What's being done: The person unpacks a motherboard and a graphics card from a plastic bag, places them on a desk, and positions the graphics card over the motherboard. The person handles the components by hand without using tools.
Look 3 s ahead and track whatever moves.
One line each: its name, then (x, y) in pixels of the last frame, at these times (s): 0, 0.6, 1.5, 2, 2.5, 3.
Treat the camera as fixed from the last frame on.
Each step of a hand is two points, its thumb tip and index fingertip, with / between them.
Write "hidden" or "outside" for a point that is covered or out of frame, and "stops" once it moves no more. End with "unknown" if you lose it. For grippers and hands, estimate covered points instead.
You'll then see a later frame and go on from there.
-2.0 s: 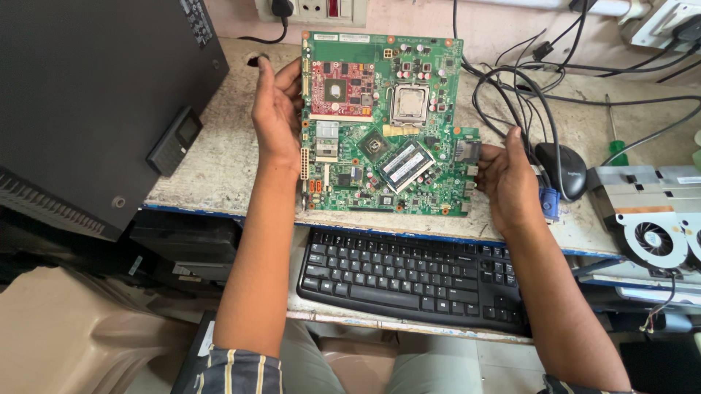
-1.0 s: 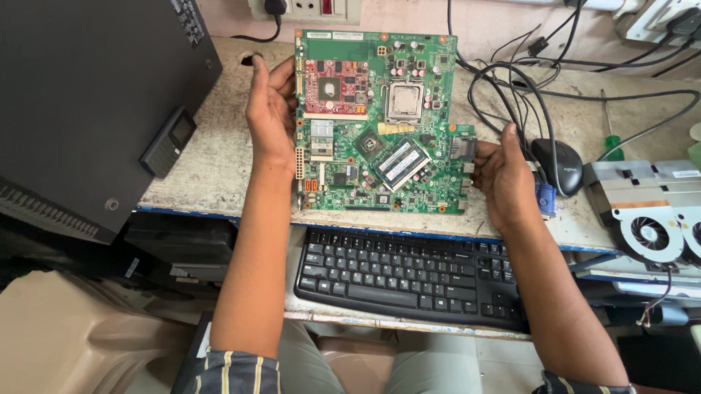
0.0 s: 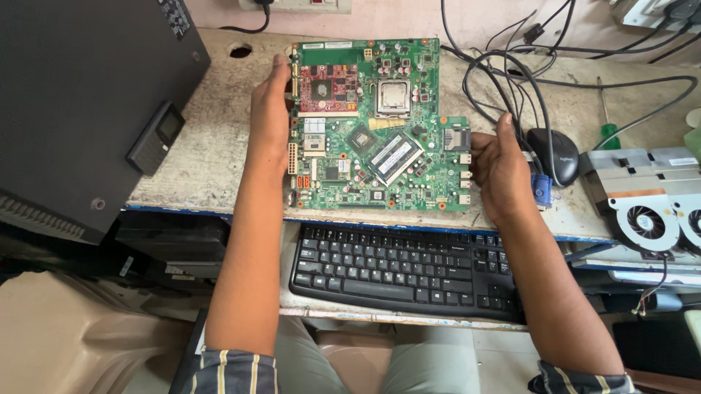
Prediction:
green motherboard: (370, 127) (374, 131) (380, 131) (390, 122) (396, 122) (393, 126)
left hand: (279, 57)/(306, 63) (312, 66)/(311, 71) (321, 79)/(317, 79) (327, 89)/(331, 93) (330, 93)/(334, 98) (333, 93)/(336, 97)
right hand: (509, 116)/(450, 140) (516, 112)/(454, 137) (534, 123)/(457, 132) (529, 155)/(442, 126) (524, 163)/(432, 127) (533, 156)/(446, 136)

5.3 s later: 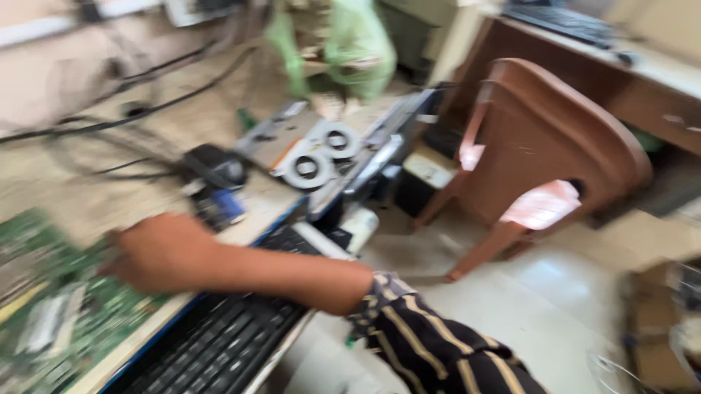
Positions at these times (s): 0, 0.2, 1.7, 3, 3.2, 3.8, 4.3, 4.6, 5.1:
green motherboard: (27, 298) outside outside stops
dual-fan heatsink (graphics card cooler): (298, 144) (298, 144) (145, 148) outside outside (41, 92) (11, 114) (8, 131) outside
right hand: (103, 275)/(123, 252) (98, 288)/(124, 263) (185, 218)/(185, 93) (4, 241)/(3, 213) (39, 186)/(43, 165) (83, 143)/(105, 119) (57, 169)/(80, 131) (64, 179)/(78, 139) (26, 220)/(38, 186)

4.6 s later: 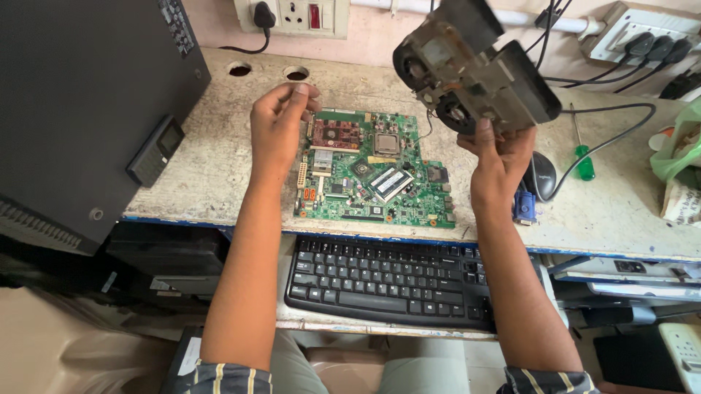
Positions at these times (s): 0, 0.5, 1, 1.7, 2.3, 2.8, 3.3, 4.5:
dual-fan heatsink (graphics card cooler): (473, 74) (431, 97) (407, 112) (407, 106) (396, 94) (388, 95) (371, 107) (356, 106)
left hand: (306, 87)/(318, 95) (320, 93)/(342, 96) (331, 106)/(340, 89) (341, 115)/(341, 72) (334, 106)/(330, 81) (328, 104)/(330, 84) (308, 88)/(320, 90) (270, 86)/(314, 98)
right hand: (486, 120)/(508, 101) (449, 130)/(465, 115) (434, 134)/(446, 107) (437, 134)/(461, 93) (452, 128)/(454, 90) (435, 134)/(447, 96) (412, 150)/(428, 105) (409, 129)/(414, 99)

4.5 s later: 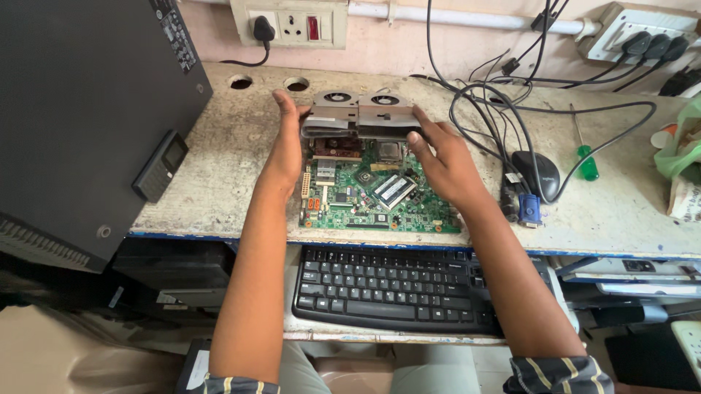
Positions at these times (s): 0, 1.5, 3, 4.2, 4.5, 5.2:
dual-fan heatsink (graphics card cooler): (359, 115) (363, 127) (370, 111) (374, 100) (382, 92) (381, 100)
left hand: (276, 96)/(319, 107) (289, 92)/(314, 120) (298, 91)/(318, 96) (337, 140)/(323, 98) (342, 142)/(326, 91) (347, 133)/(331, 89)
right hand: (411, 137)/(416, 108) (403, 162)/(412, 134) (418, 145)/(421, 125) (414, 165)/(438, 110) (420, 161)/(439, 111) (427, 142)/(437, 120)

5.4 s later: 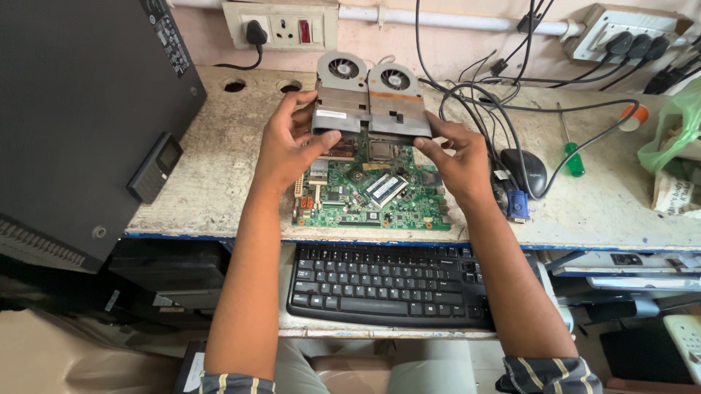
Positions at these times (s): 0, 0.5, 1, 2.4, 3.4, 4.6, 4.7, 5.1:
dual-fan heatsink (graphics card cooler): (369, 98) (371, 93) (380, 90) (374, 128) (392, 136) (384, 120) (379, 120) (375, 115)
left hand: (337, 138)/(316, 96) (335, 135)/(315, 94) (336, 143)/(322, 92) (331, 131)/(321, 124) (338, 137)/(326, 152) (319, 128)/(316, 88) (319, 128)/(313, 87) (327, 124)/(302, 82)
right hand: (415, 145)/(426, 116) (419, 141)/(430, 107) (442, 126)/(428, 106) (420, 139)/(428, 129) (435, 149)/(454, 161) (420, 130)/(449, 97) (419, 134)/(444, 97) (417, 134)/(440, 101)

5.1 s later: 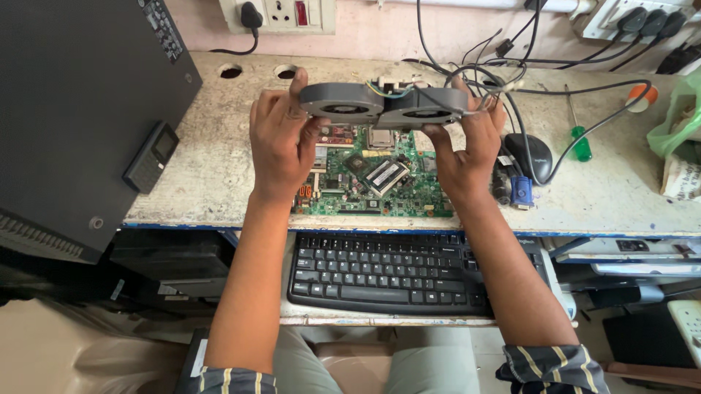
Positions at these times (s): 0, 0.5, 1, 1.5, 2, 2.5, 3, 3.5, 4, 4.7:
dual-fan heatsink (graphics card cooler): (382, 105) (380, 101) (382, 104) (398, 108) (409, 95) (453, 131) (485, 144) (384, 86) (353, 122) (361, 125)
left hand: (332, 115)/(306, 71) (330, 113)/(302, 69) (330, 114)/(306, 74) (348, 133)/(343, 105) (353, 126)/(338, 113) (385, 166)/(380, 166) (405, 194)/(396, 187) (330, 147)/(339, 103) (298, 116)/(297, 135) (310, 118)/(305, 138)
right hand: (425, 124)/(451, 90) (423, 126)/(447, 92) (427, 126)/(455, 95) (440, 124)/(428, 125) (432, 126)/(524, 101) (453, 140)/(418, 105) (460, 113)/(403, 104) (440, 109)/(427, 105) (403, 124)/(393, 139) (412, 128)/(401, 139)

